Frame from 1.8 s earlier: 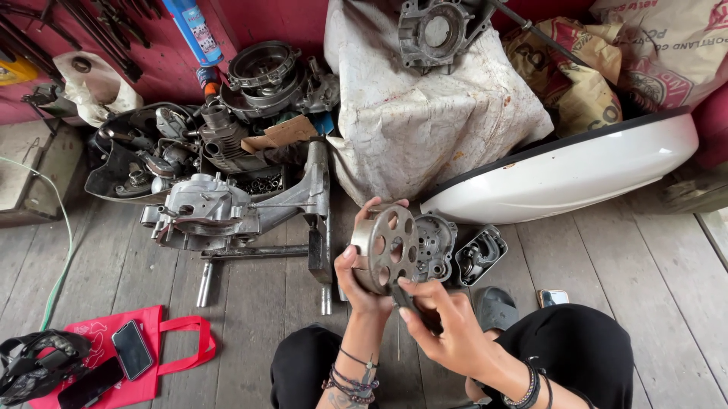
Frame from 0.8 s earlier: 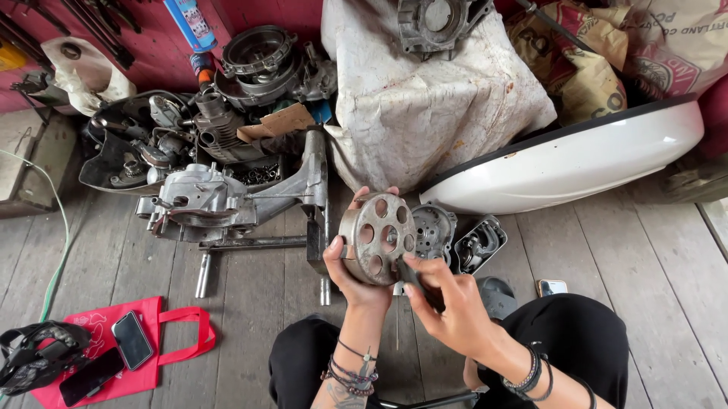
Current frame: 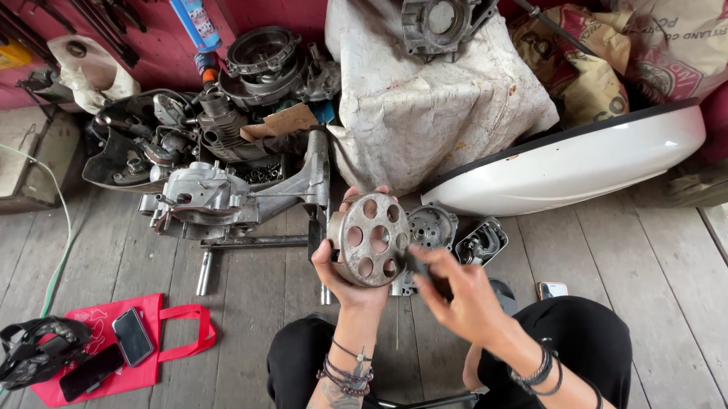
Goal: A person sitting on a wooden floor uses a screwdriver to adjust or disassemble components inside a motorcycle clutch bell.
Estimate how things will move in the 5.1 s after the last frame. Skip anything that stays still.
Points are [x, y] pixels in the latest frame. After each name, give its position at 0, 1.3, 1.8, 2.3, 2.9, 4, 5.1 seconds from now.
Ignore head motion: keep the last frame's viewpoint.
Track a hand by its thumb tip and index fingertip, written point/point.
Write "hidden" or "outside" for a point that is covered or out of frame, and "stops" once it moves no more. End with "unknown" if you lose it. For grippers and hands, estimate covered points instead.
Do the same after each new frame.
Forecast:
round metal clutch bell with holes: [371, 240] [390, 256] [393, 263] [402, 265] [406, 265] [413, 271] [393, 262]
dark gray flat strip tool: [421, 269] [463, 250] [457, 250] [455, 256] [467, 243] [478, 248] [436, 264]
left hand: [324, 243]/[353, 190] [345, 259]/[384, 204] [358, 271]/[397, 209] [369, 280]/[411, 214] [374, 276]/[415, 213] [381, 280]/[427, 220] [356, 259]/[397, 208]
right hand: [419, 279]/[420, 260] [446, 252]/[467, 219] [443, 260]/[447, 238] [439, 272]/[450, 251] [452, 251]/[459, 231] [458, 249]/[473, 250] [422, 270]/[436, 268]

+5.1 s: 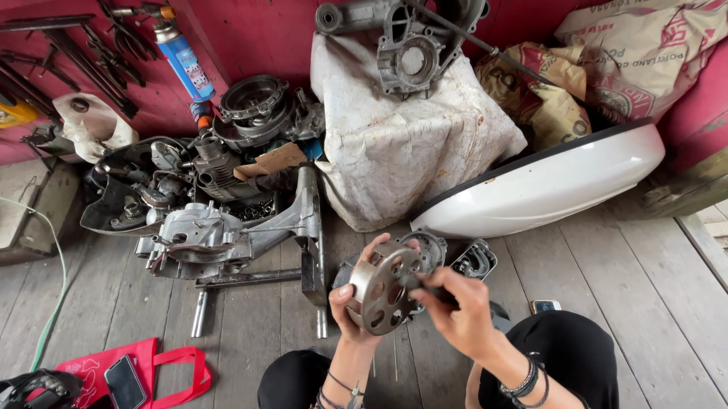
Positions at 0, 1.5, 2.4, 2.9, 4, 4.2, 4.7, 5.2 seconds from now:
round metal clutch bell with holes: [383, 287] [385, 279] [407, 311] [412, 349] [392, 387] [389, 370] [413, 398] outside
dark gray flat strip tool: [425, 287] [425, 286] [457, 307] [472, 334] [424, 369] [444, 354] [493, 380] [493, 380]
left hand: [348, 287]/[385, 237] [351, 281]/[387, 228] [375, 322]/[415, 250] [380, 357]/[424, 275] [357, 380]/[405, 311] [350, 372]/[394, 295] [369, 398]/[423, 307] outside/[440, 319]
right hand: [412, 295]/[425, 292] [414, 288]/[426, 287] [438, 307]/[457, 312] [461, 338]/[472, 339] [423, 377]/[431, 354] [450, 366]/[456, 349] [472, 387]/[477, 368] [463, 394]/[480, 371]

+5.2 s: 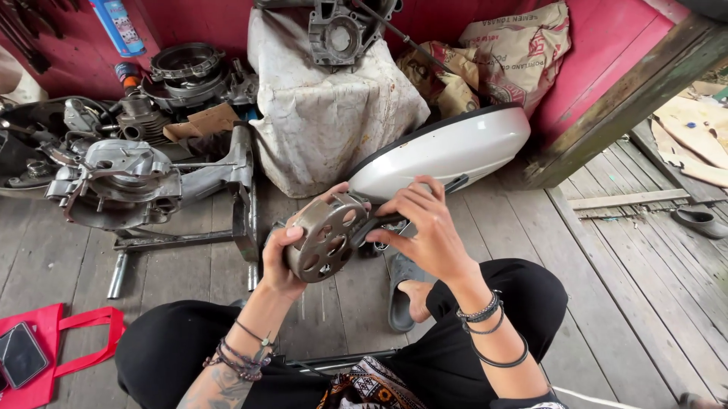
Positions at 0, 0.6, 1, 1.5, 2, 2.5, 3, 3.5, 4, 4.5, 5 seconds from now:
round metal clutch bell with holes: [326, 237] [325, 241] [322, 241] [321, 237] [317, 236] [309, 230] [303, 227] [310, 228] [308, 231] [305, 228] [335, 223]
dark gray flat strip tool: [384, 220] [371, 238] [369, 233] [373, 231] [371, 237] [376, 229] [368, 248] [342, 251] [352, 258] [341, 303] [335, 281]
left hand: [297, 238]/[348, 181] [296, 243]/[346, 183] [296, 242]/[345, 182] [294, 243]/[344, 182] [290, 236]/[339, 177] [267, 224]/[323, 164] [256, 219]/[309, 162] [277, 223]/[320, 170] [269, 219]/[318, 165] [261, 219]/[316, 166] [296, 210]/[350, 175]
right hand: [363, 235]/[375, 215] [348, 255]/[366, 234] [354, 249]/[368, 229] [351, 245]/[369, 226] [346, 254]/[363, 233] [354, 245]/[370, 227] [343, 264]/[360, 245] [341, 263]/[358, 271] [349, 236]/[362, 284] [337, 310]/[369, 312] [343, 284]/[352, 300]

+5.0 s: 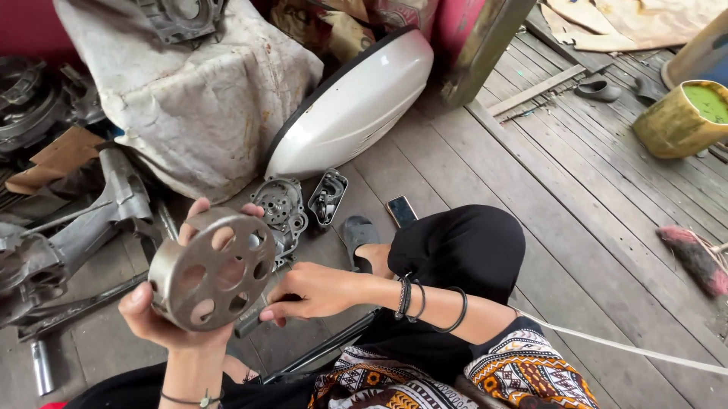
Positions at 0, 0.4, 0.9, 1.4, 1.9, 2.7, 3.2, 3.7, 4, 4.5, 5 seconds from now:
round metal clutch bell with holes: [214, 270] [197, 283] [213, 301] [219, 303] [240, 335] [289, 344] [289, 354] [276, 377] [276, 394] [272, 407] outside
dark gray flat strip tool: [259, 315] [267, 318] [284, 296] [288, 291] [304, 345] hidden hidden [344, 356] [345, 341] [334, 350] [330, 378]
left hand: [143, 284]/[210, 199] [131, 299]/[193, 208] [167, 336]/[217, 219] [158, 314]/[198, 245] [184, 358]/[217, 282] [244, 369]/[265, 291] [255, 366]/[265, 306] outside/[249, 328] outside/[249, 324] outside/[251, 333] outside/[233, 349]
right hand: [268, 315]/[288, 323] [275, 313]/[290, 327] [284, 290]/[294, 324] [292, 291]/[301, 304] [308, 347]/[311, 378] unknown

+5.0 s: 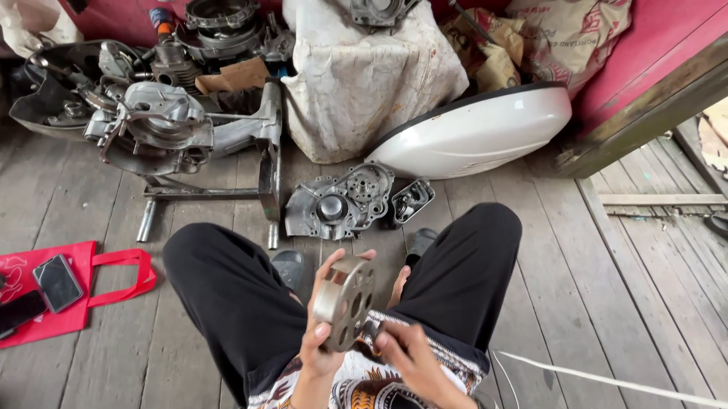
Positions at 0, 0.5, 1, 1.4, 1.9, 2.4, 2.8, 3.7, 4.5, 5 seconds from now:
dark gray flat strip tool: [373, 329] [366, 336] [364, 328] [357, 331] [364, 323] [387, 304] [385, 328] [387, 319] [383, 308] [383, 301]
left hand: [327, 329]/[344, 250] [317, 328]/[339, 254] [324, 323]/[344, 252] [318, 323]/[336, 249] [323, 320]/[337, 246] [314, 318]/[338, 247] [300, 306]/[334, 238] [328, 326]/[357, 256] [335, 332]/[357, 259] [331, 332]/[352, 259]
right hand: [379, 338]/[379, 356] [370, 345]/[369, 362] [370, 332]/[369, 348] [364, 337]/[364, 353] [369, 325]/[370, 343] [391, 309]/[386, 325] [388, 328]/[391, 338] [388, 323]/[385, 321] [385, 314]/[385, 330] [386, 308]/[385, 323]

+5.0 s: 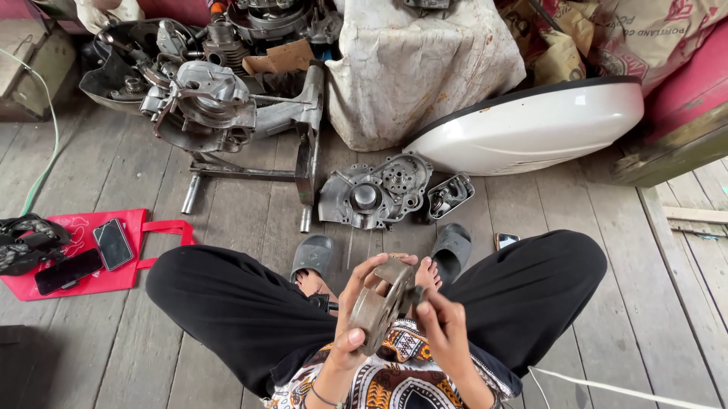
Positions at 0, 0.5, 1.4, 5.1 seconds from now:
round metal clutch bell with holes: [381, 306] [381, 305] [382, 284] [395, 255]
left hand: [363, 334]/[390, 257] [367, 333]/[392, 257] [357, 307]/[388, 235] [393, 251]/[394, 233]

